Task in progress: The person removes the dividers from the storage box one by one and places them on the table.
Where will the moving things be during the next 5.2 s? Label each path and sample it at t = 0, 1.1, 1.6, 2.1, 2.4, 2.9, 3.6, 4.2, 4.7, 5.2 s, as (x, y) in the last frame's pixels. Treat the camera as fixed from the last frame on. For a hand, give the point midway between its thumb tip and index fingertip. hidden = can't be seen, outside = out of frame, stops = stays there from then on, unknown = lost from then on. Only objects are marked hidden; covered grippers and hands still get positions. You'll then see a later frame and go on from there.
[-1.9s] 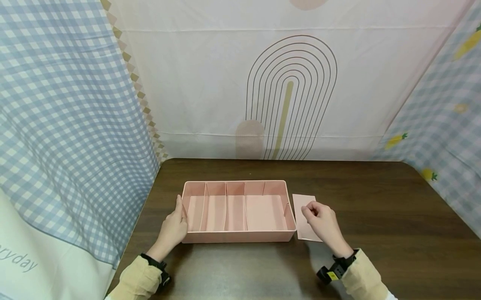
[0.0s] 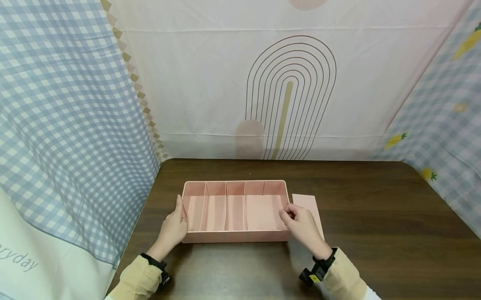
right hand: (284, 215) (272, 218) (269, 217) (265, 217) (262, 218) (256, 218) (250, 221) stops

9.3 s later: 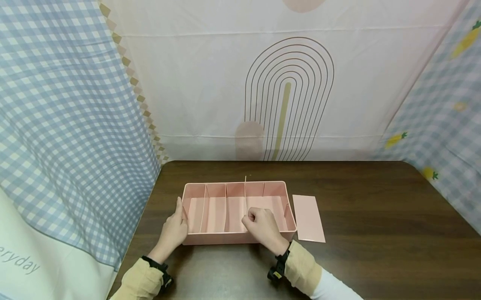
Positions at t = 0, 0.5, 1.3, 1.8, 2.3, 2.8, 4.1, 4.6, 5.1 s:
pink plastic divider: (246, 205) (246, 203) (247, 201) (247, 200) (248, 200) (249, 199) (251, 197) (253, 196) (257, 196)
right hand: (252, 220) (252, 219) (253, 217) (255, 216) (257, 214) (258, 213) (264, 210) (267, 210) (272, 209)

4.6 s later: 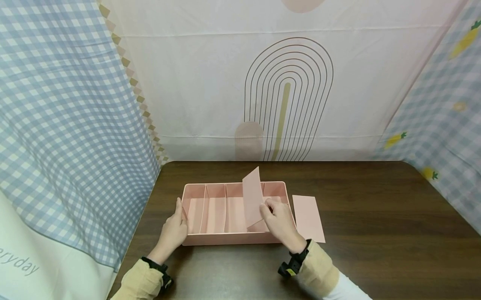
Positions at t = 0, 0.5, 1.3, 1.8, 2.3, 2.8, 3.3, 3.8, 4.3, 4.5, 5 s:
pink plastic divider: (253, 197) (257, 197) (263, 196) (269, 194) (275, 194) (280, 193) (285, 194) (290, 192) (295, 189) (297, 189) (304, 189)
right hand: (267, 210) (272, 209) (279, 208) (284, 207) (290, 207) (296, 207) (301, 207) (305, 206) (309, 203) (311, 203) (319, 203)

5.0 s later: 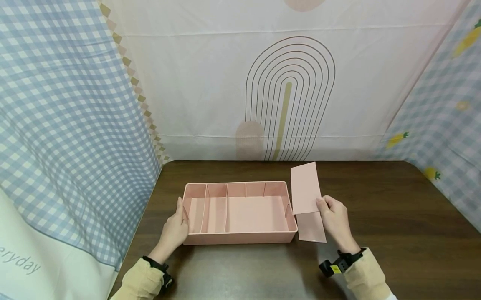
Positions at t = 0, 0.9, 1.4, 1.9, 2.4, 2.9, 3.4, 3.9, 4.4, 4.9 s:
pink plastic divider: (305, 188) (313, 190) (318, 192) (323, 195) (326, 198) (329, 200) (332, 203) (334, 206) stops
right hand: (320, 203) (329, 204) (334, 206) (339, 207) (342, 210) (345, 212) (347, 214) (350, 217) (352, 218) (354, 220)

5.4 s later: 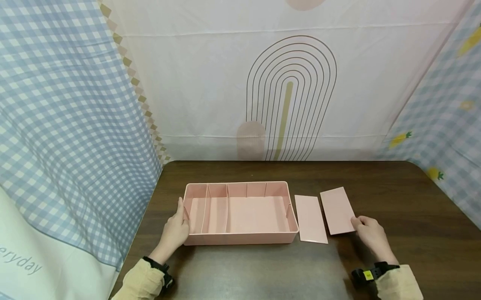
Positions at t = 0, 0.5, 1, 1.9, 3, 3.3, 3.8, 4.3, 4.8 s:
right hand: (356, 224) (357, 227) (357, 230) stops

